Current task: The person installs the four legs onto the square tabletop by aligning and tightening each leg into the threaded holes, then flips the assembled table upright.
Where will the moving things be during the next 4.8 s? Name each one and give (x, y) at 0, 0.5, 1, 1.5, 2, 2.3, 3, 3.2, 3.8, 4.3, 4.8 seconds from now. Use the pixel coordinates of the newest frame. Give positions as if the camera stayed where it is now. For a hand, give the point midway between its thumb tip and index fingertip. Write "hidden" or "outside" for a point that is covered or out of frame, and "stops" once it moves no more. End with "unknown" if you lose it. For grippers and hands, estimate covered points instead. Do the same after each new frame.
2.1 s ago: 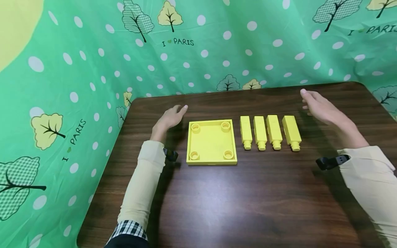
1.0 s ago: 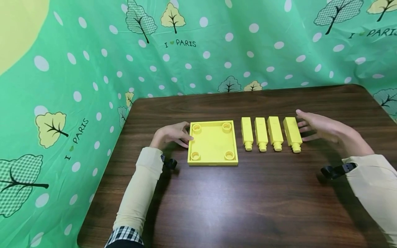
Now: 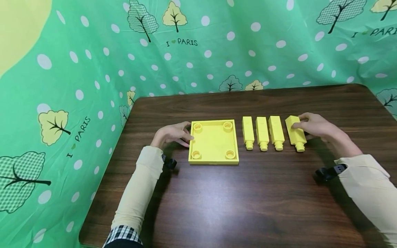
yellow table leg: (296, 133) (296, 123) (281, 111) (261, 106) (239, 103) (226, 104) (207, 111) (203, 112) (197, 114) (196, 116) (196, 117)
right hand: (304, 121) (306, 111) (293, 98) (272, 94) (249, 93) (236, 96) (215, 106) (212, 107) (205, 108) (203, 112) (199, 111)

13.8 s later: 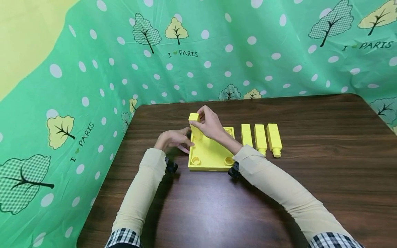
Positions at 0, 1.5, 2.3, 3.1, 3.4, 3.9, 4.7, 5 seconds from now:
right hand: (200, 118) (239, 104) (261, 108) (282, 113) (287, 117) (290, 120) (281, 130) (280, 130)

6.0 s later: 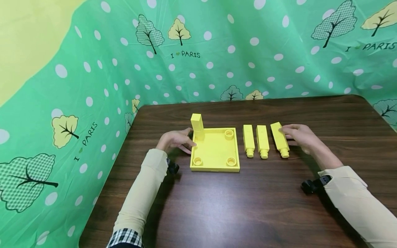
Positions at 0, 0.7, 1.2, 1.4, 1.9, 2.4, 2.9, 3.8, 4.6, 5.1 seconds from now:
yellow table leg: (280, 139) (274, 132) (262, 127) (256, 124) (244, 121) (234, 118) (230, 119) (229, 123) stops
right hand: (287, 127) (283, 120) (273, 114) (267, 112) (256, 109) (246, 109) (239, 112) (239, 117) (238, 111) (239, 115)

